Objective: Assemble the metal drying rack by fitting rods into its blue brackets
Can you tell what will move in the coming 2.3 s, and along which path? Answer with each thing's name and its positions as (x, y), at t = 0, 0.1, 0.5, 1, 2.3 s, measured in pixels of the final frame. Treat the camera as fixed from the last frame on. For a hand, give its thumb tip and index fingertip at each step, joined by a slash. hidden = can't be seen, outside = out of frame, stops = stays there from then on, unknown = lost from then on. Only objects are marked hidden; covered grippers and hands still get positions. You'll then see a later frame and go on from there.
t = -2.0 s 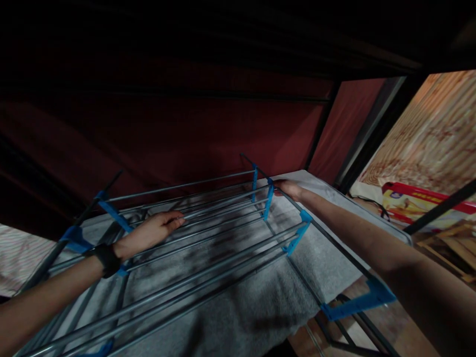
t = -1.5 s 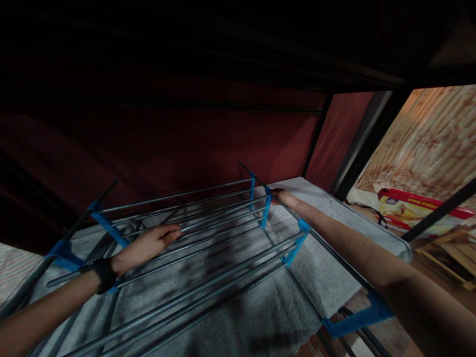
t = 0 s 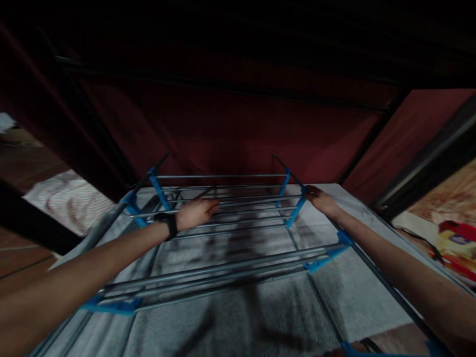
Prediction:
silver metal rod: (227, 205) (226, 206) (224, 200) (219, 200) (219, 203)
left hand: (218, 207)/(217, 212) (218, 208)/(217, 211) (217, 207)/(217, 209) (153, 178)/(154, 182) (155, 204)/(148, 205)
right hand: (305, 193)/(300, 186) (300, 196)/(294, 186) (267, 203)/(259, 200) stops

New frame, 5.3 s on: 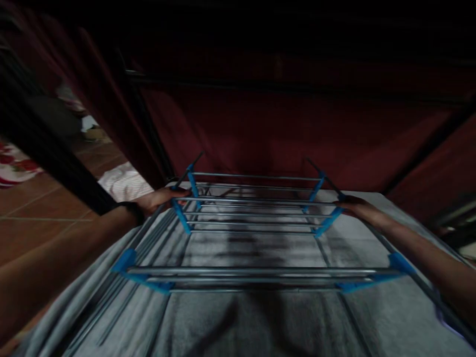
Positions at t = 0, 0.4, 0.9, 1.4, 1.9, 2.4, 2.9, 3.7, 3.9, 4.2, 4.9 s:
metal drying rack with blue brackets: (257, 253) (248, 252) (247, 250) (247, 250) (249, 249) (250, 249) (249, 249) (248, 250) (248, 250) (246, 248) (244, 254)
silver metal rod: (257, 205) (257, 205) (245, 204) (245, 203) (245, 203) (246, 203) (245, 203) (244, 203) (245, 203) (245, 202) (242, 211)
right hand: (333, 202)/(332, 201) (307, 208)/(300, 201) (293, 207)/(286, 204) (292, 207)/(286, 204) (294, 206)/(287, 204) (294, 206)/(287, 204) (292, 206)/(287, 204) (292, 206)/(285, 203) (292, 206)/(285, 203) (291, 206)/(284, 202) (251, 221)/(246, 218)

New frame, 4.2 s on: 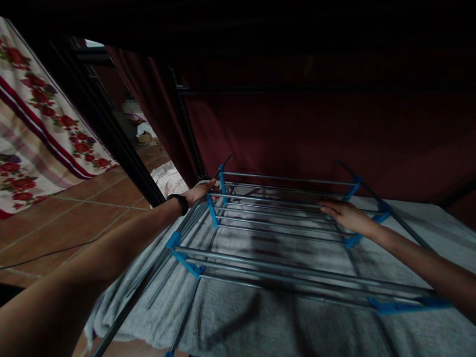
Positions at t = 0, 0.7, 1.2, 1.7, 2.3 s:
right hand: (322, 209)/(314, 205) (277, 221)/(272, 217) stops

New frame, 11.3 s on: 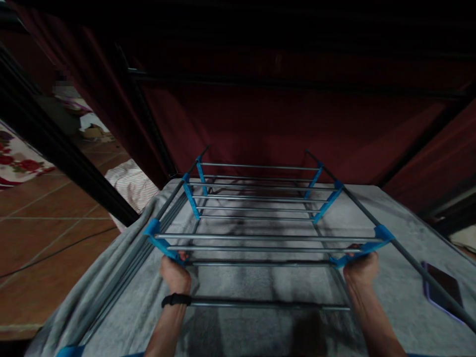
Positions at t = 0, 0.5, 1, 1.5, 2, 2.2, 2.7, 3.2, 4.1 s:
silver metal rod: (262, 304) (262, 304) (262, 304) (259, 304) (243, 279) (250, 271) (252, 264) (253, 261) (259, 259)
left hand: (169, 254)/(176, 255) (169, 252)/(178, 255) (167, 276)/(167, 271) (229, 314)/(238, 300) (228, 293)/(232, 281) (236, 283)/(239, 272) (239, 275)/(241, 264) (240, 272)/(243, 261) (172, 267)/(174, 265)

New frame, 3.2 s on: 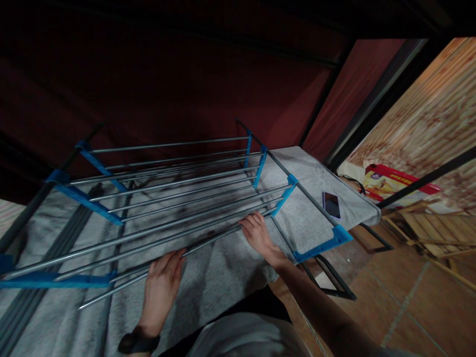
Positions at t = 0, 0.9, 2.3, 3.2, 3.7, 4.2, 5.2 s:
metal drying rack with blue brackets: (202, 205) (202, 205) (200, 216) stops
silver metal rod: (201, 245) (208, 240) (202, 245) (206, 245) (210, 245) (211, 244) (212, 241)
left hand: (183, 262)/(187, 251) (74, 305)/(80, 301) (31, 288)/(77, 281) (41, 284)/(75, 286) (41, 286)/(82, 276) (36, 288)/(77, 277) (56, 278)/(78, 280)
right hand: (244, 227)/(237, 224) (226, 238)/(218, 235) (102, 288)/(83, 287) (102, 289)/(76, 287) (108, 285)/(82, 285) (111, 282)/(86, 277) (112, 280)/(87, 281)

